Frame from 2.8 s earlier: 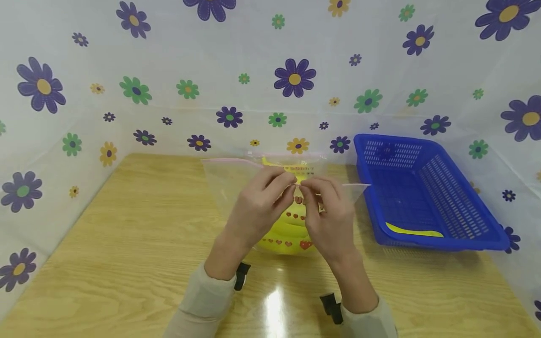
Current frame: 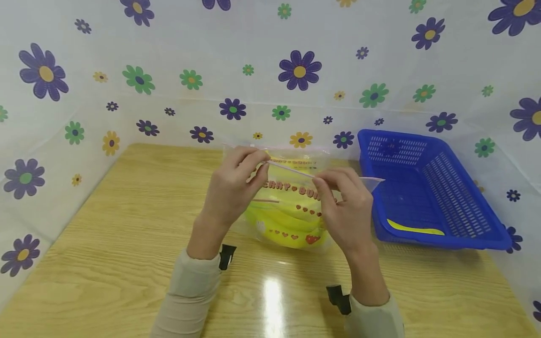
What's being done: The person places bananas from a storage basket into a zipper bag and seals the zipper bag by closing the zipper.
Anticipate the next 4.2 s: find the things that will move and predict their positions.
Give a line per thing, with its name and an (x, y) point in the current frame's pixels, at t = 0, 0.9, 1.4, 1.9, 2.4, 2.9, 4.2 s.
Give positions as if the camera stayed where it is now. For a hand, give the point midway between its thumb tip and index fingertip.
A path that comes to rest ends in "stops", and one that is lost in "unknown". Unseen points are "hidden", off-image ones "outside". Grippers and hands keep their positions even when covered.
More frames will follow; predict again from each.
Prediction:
left hand: (259, 162) (249, 159) (242, 156) (235, 154) (229, 154) (225, 158) (231, 187)
right hand: (304, 178) (307, 178) (307, 178) (310, 175) (311, 175) (315, 173) (322, 203)

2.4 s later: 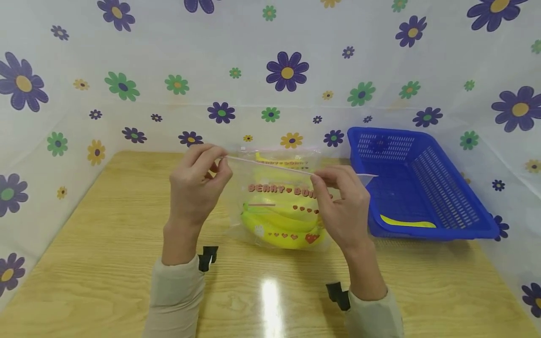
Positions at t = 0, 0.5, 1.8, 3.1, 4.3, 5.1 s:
clear zipper bag of bananas: (281, 204) (282, 205) (277, 205) (251, 194) (187, 205) (180, 196)
left hand: (218, 158) (215, 163) (223, 192) (196, 178) (140, 194) (156, 187)
right hand: (303, 176) (307, 174) (315, 203) (295, 193) (223, 191) (205, 192)

